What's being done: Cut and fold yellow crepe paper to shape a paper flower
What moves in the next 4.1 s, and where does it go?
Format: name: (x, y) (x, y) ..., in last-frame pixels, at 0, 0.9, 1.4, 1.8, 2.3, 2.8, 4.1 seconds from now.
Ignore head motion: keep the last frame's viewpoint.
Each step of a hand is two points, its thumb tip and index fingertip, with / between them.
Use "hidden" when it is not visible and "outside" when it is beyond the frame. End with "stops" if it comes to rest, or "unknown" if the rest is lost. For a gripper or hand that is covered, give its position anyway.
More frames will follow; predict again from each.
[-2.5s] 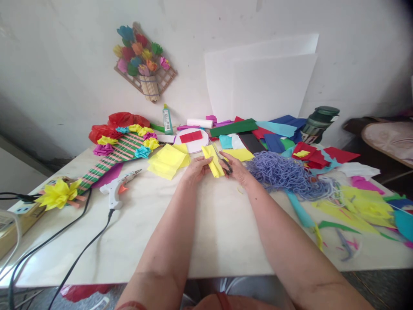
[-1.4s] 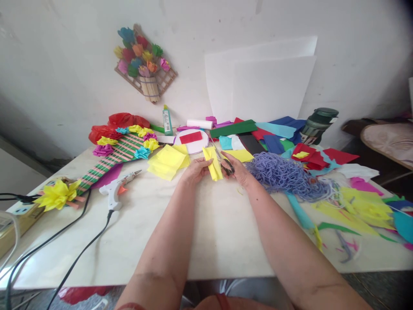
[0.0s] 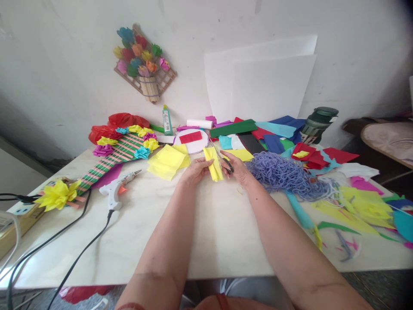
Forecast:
black-handled scissors: (223, 161) (221, 160) (218, 175) stops
yellow crepe paper piece: (213, 164) (203, 157) (206, 156) (212, 159) (215, 157) (214, 158) (210, 156)
left hand: (213, 161)/(217, 159) (203, 154)/(203, 154) (206, 154)/(207, 156) (212, 157)/(213, 159) (214, 157)/(212, 158) (215, 156)/(212, 152) (198, 151)/(193, 160)
right hand: (220, 162)/(220, 152) (218, 165)/(219, 164) (219, 166)/(220, 163) (217, 163)/(218, 168) (220, 160)/(222, 167) (219, 161)/(223, 168) (224, 158)/(225, 163)

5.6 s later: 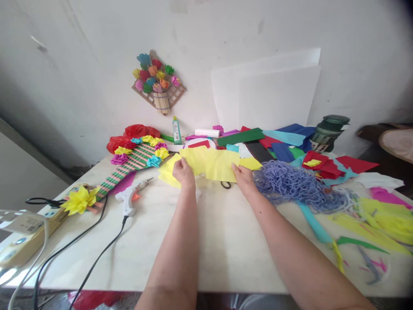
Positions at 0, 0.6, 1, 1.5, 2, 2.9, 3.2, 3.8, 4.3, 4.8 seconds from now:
yellow crepe paper piece: (216, 164) (223, 165) (222, 166) (222, 166) (222, 166) (223, 167) (211, 158) (213, 160) stops
yellow crepe paper offcut: (249, 163) (249, 163) (249, 163) (249, 163) (249, 163) (249, 163) (249, 163) (243, 163) (243, 161) (248, 147)
left hand: (183, 158)/(186, 162) (186, 157)/(176, 154) (208, 159)/(208, 166) (207, 160)/(208, 165) (207, 161)/(207, 165) (214, 163)/(214, 165) (202, 158)/(202, 160) (205, 159)/(205, 163) stops
right hand: (232, 164)/(237, 175) (234, 164)/(240, 174) (232, 164)/(239, 174) (235, 163)/(239, 173) (234, 164)/(239, 174) (235, 163)/(240, 174) (248, 161)/(244, 163) (245, 172)/(242, 166) (249, 167)/(246, 170) (251, 154)/(249, 153)

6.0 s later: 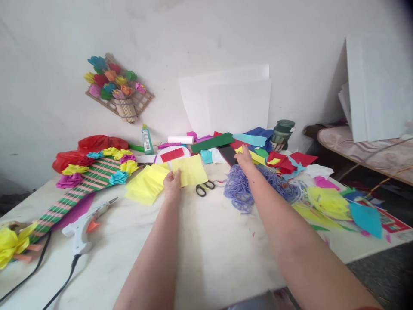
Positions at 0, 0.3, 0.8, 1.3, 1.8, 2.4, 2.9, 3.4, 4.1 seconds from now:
black-handled scissors: (203, 186) (203, 186) (197, 181) (200, 177) (204, 175) (229, 182) stops
yellow crepe paper piece: (190, 171) (185, 168) (180, 168) (180, 168) (180, 168) (181, 169) (184, 169) (191, 172) (191, 178)
left hand: (181, 169)/(181, 172) (176, 169)/(177, 172) (173, 169)/(174, 174) (173, 169)/(175, 173) (174, 170)/(175, 173) (174, 169)/(175, 173) (176, 169)/(177, 173) (180, 171)/(180, 174) (155, 178)/(151, 173)

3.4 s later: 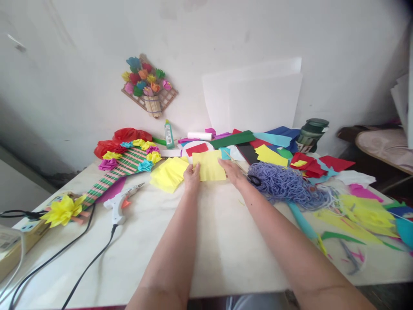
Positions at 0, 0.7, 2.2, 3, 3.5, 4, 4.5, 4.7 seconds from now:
yellow crepe paper piece: (209, 165) (209, 171) (220, 164) (218, 163) (204, 175) (205, 181) (205, 188) (204, 188)
stack of yellow crepe paper squares: (168, 174) (166, 174) (183, 174) (194, 196) (202, 211) (201, 249) stops
left hand: (199, 164)/(199, 166) (176, 168)/(173, 164) (178, 157)/(171, 158) unknown
right hand: (220, 162)/(218, 166) (218, 173)/(216, 175) (228, 167)/(227, 167) (226, 168)/(225, 167) (213, 178)/(212, 177) (214, 185)/(212, 183) (213, 190)/(213, 191) (213, 191)/(215, 192)

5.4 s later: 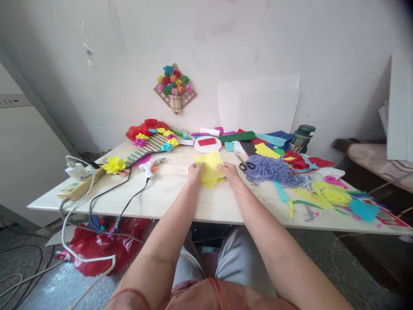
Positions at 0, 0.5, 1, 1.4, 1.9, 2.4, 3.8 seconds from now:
yellow crepe paper piece: (210, 167) (212, 170) (214, 171) (215, 171) (216, 171) (214, 176) (214, 178)

